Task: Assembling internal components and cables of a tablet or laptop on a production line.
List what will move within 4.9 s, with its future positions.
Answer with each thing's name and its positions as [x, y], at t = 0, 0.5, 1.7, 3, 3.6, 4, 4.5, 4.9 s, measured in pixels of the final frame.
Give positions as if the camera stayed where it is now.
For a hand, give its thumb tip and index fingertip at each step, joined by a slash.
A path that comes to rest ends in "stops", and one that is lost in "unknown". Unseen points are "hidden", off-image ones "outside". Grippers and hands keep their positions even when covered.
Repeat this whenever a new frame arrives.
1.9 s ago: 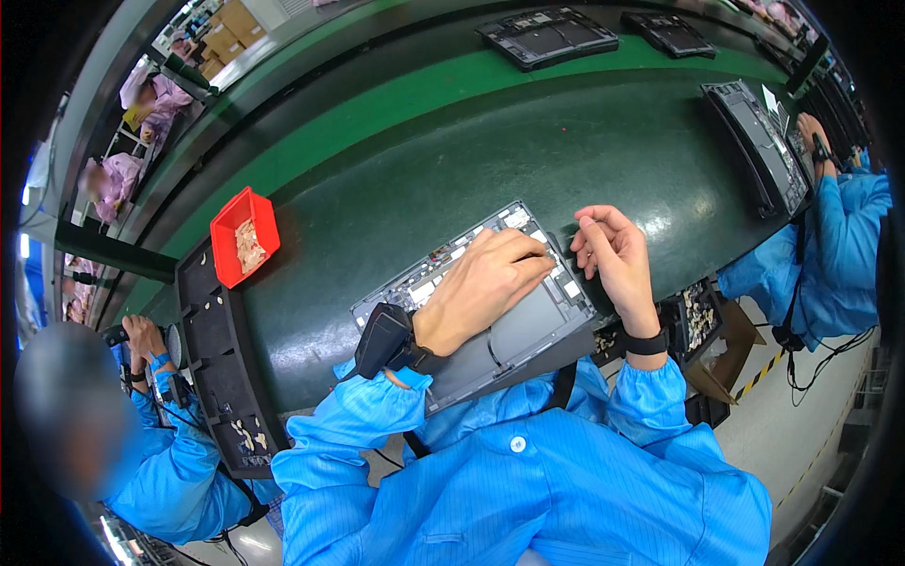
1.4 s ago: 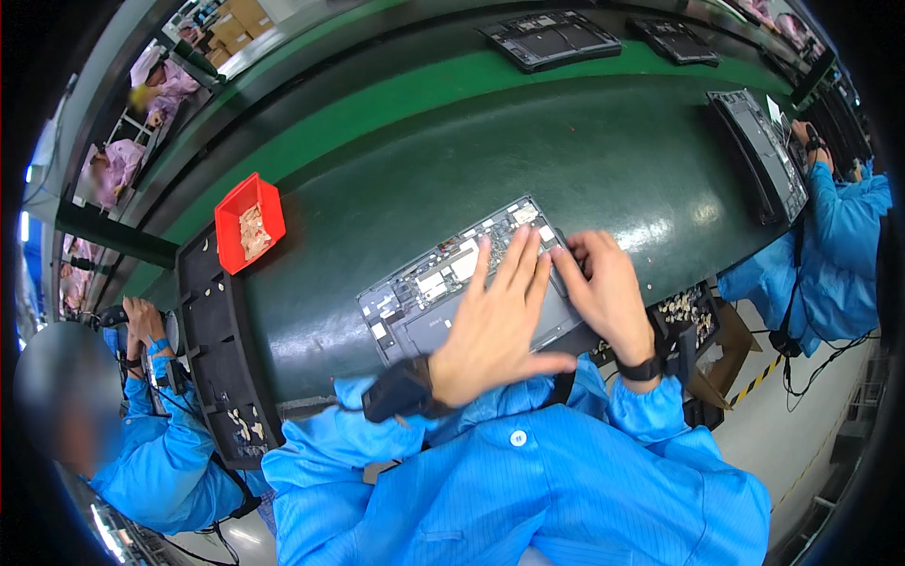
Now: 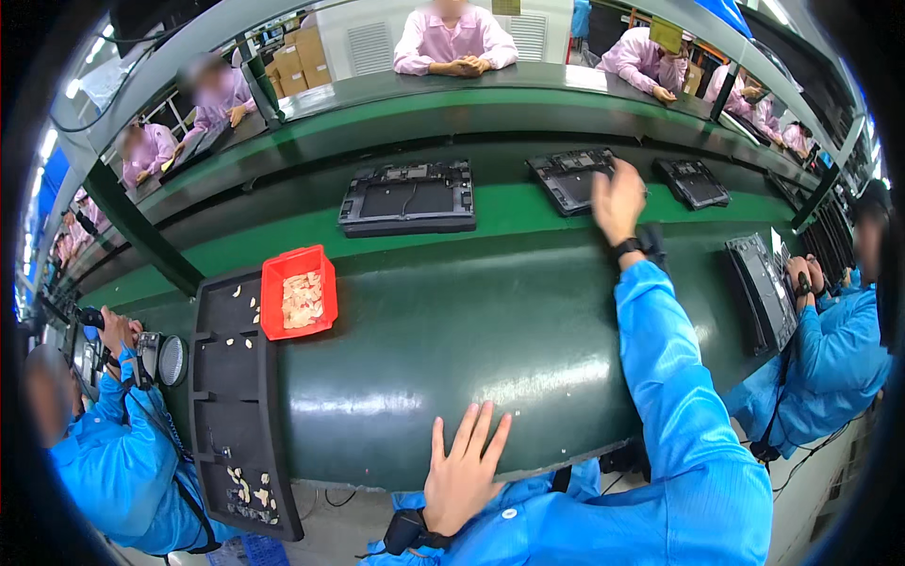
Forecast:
open gray tablet chassis on black fixture: [574, 180] [603, 180] [612, 337] stops
short black flex cable: hidden hidden [242, 410] [477, 293] [486, 320] [480, 306] stops
left hand: [519, 476]/[512, 417] [522, 473]/[528, 406] [225, 402]/[205, 381] [292, 283]/[269, 258] [478, 333]/[479, 319] [315, 294]/[311, 266] [310, 288]/[306, 290] [438, 396]/[410, 356]
right hand: [607, 177]/[622, 167] [657, 203]/[659, 192] [675, 304]/[671, 274] [497, 314]/[479, 290] [486, 336]/[472, 328] [493, 327]/[481, 313] [495, 318]/[488, 302] [494, 315]/[486, 303]

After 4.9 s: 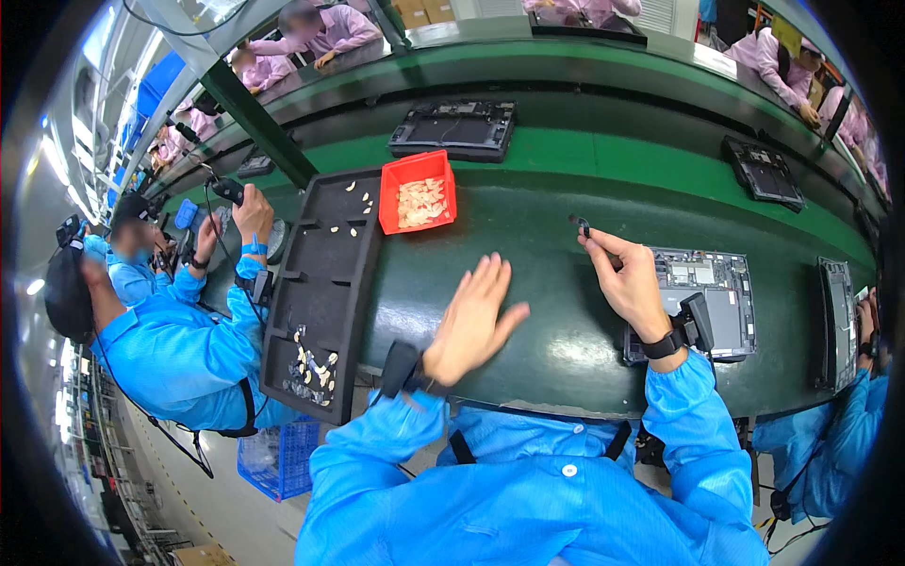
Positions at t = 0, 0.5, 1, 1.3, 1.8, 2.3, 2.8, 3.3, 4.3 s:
open gray tablet chassis on black fixture: [696, 303] [696, 303] [696, 303] [696, 303] [669, 337] [649, 385] stops
short black flex cable: [581, 226] [582, 224] [572, 235] [623, 214] [742, 345] [707, 339] [699, 337] stops
left hand: [521, 310]/[504, 266] [468, 319]/[479, 306] [567, 234]/[558, 230] [618, 228]/[613, 228] [693, 325]/[708, 293] [663, 367]/[689, 332] [660, 364]/[676, 334] stops
right hand: [591, 243]/[586, 231] [591, 241]/[585, 228] [578, 257]/[568, 235] [625, 224]/[613, 213] [750, 339]/[747, 335] [713, 332]/[712, 335] [703, 334]/[703, 337] stops

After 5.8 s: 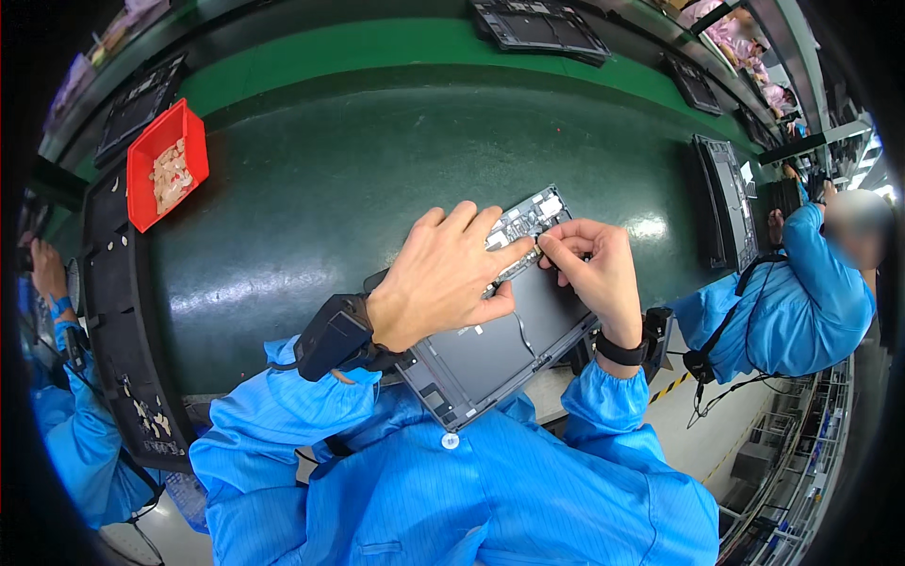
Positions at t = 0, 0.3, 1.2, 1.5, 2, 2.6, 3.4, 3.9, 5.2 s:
open gray tablet chassis on black fixture: [495, 308] [495, 307] [504, 304] [504, 304] [504, 304] [504, 304] [498, 299] [490, 296] [146, 85]
open gray tablet chassis on black fixture: [540, 28] [540, 28] [540, 28] [540, 28] [540, 28] [540, 28] [540, 28] [540, 28] [436, 33]
short black flex cable: [539, 246] [537, 245] [576, 254] [571, 254] [572, 259] [576, 257] hidden hidden hidden
left hand: [494, 283]/[523, 244] [493, 281]/[521, 238] [568, 265]/[571, 252] [557, 266]/[560, 254] [563, 267]/[562, 255] [563, 264]/[565, 252] [563, 356]/[563, 263] [553, 350]/[579, 266] [437, 200]/[432, 190]
right hand: [545, 240]/[544, 244] [541, 239]/[541, 244] [611, 219]/[599, 204] [617, 222]/[605, 209] unknown

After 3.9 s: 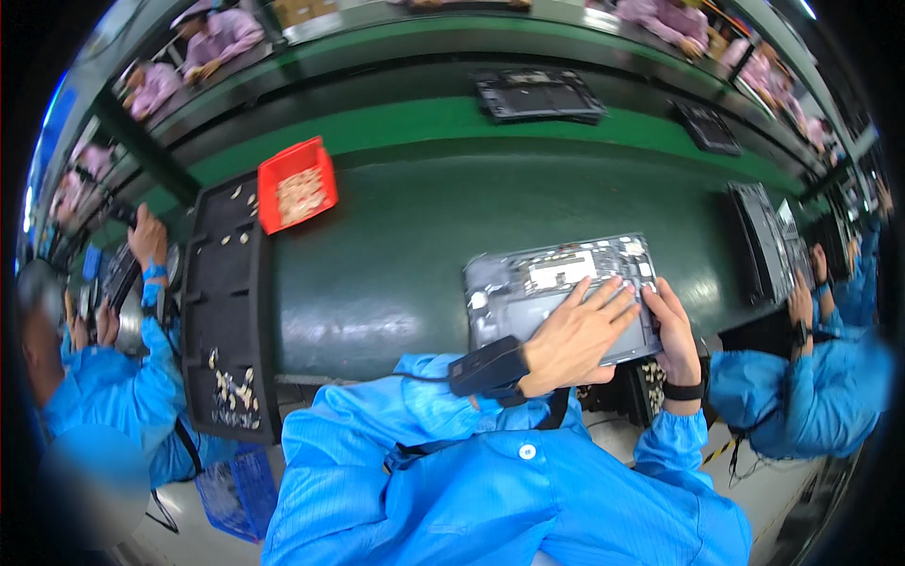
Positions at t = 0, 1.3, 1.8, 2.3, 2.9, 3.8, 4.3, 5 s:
open gray tablet chassis on black fixture: [561, 301] [286, 120] stops
open gray tablet chassis on black fixture: [537, 96] [518, 112] [566, 241] [553, 246] [535, 261] stops
short black flex cable: hidden hidden hidden [223, 364] [263, 249] [487, 184] [495, 185] [495, 174]
left hand: [610, 369]/[630, 296] [520, 246]/[516, 238] [297, 330]/[284, 319] [233, 370]/[220, 373] [278, 258]/[280, 248] [489, 187]/[480, 181] [484, 185]/[491, 180] [396, 169]/[384, 149]
right hand: [648, 288]/[636, 277] [583, 106]/[576, 108] [641, 231]/[648, 249] [637, 227]/[650, 252] [597, 222]/[595, 182] [496, 199]/[486, 185] [505, 197]/[493, 187] [504, 194]/[490, 172]

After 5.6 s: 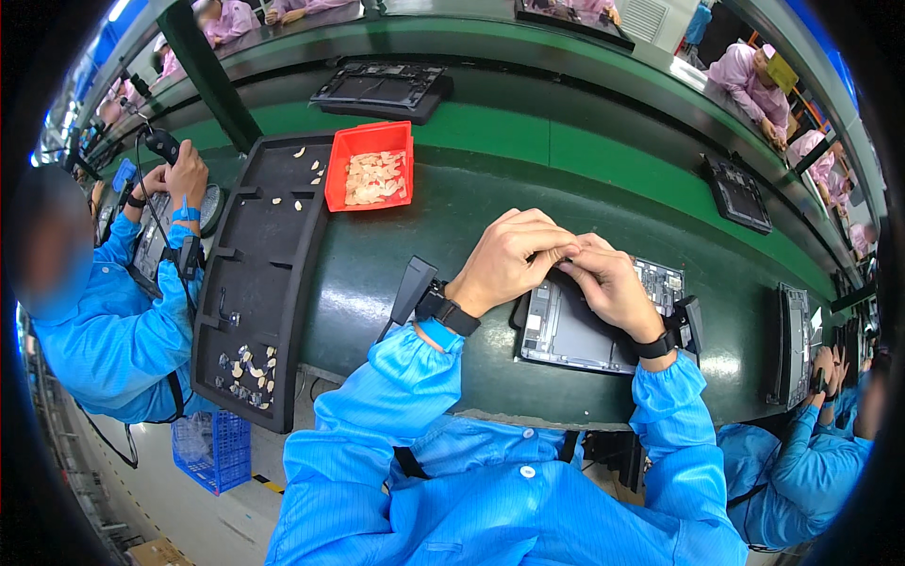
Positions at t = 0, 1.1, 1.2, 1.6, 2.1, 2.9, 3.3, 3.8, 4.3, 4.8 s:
open gray tablet chassis on black fixture: [594, 318] [594, 318] [594, 318] [594, 318] [594, 318] [594, 318] [594, 318] [598, 358] [574, 398] [574, 397]
short black flex cable: [570, 252] [568, 252] [567, 251] [579, 219] [569, 226] [563, 232] [577, 234] [695, 359] [644, 370] [628, 371]
left hand: [561, 250]/[574, 242] [562, 245]/[563, 236] [562, 246]/[563, 236] [470, 157]/[467, 160] [467, 170]/[463, 189] [576, 250]/[567, 254] [574, 258]/[575, 246] [588, 326]/[615, 272] [590, 369]/[624, 361] [593, 366]/[614, 359]
right hand: [566, 268]/[559, 258] [566, 262]/[555, 245] [566, 262]/[554, 244] [580, 241]/[573, 224] [583, 241]/[573, 221] [568, 258]/[567, 226] [587, 232]/[574, 221] [704, 349]/[705, 339] [648, 370]/[647, 367] [634, 370]/[631, 373]

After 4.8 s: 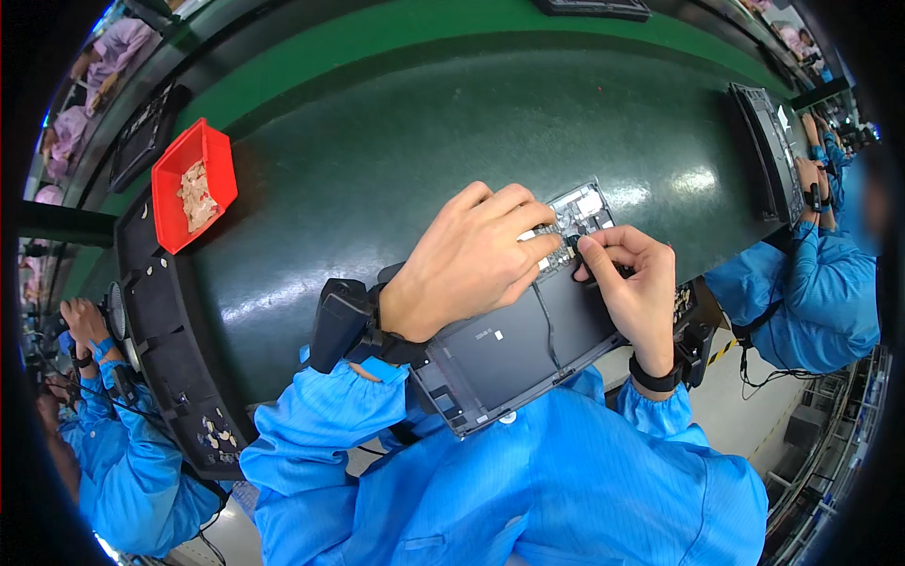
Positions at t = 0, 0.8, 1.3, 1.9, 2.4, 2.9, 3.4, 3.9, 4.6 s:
open gray tablet chassis on black fixture: [516, 311] [517, 311] [516, 311] [521, 314] [537, 306] [537, 306] [537, 306] [515, 293] [433, 97]
short black flex cable: [578, 246] [575, 246] [573, 246] [600, 261] [615, 255] [604, 251] [606, 253] hidden hidden
left hand: [527, 261]/[550, 242] [527, 262]/[550, 243] [530, 263]/[556, 244] [533, 258]/[560, 237] [605, 274]/[608, 258] [604, 276]/[609, 261] [601, 275]/[606, 262] [581, 339]/[606, 277] [574, 227]/[601, 186]
right hand: [585, 243]/[583, 246] [583, 243]/[581, 248] [581, 241]/[580, 246] [627, 263]/[621, 246] [642, 233]/[653, 205] [636, 233]/[645, 209] [636, 234]/[641, 213] [620, 255]/[623, 256] [555, 81]/[541, 87]

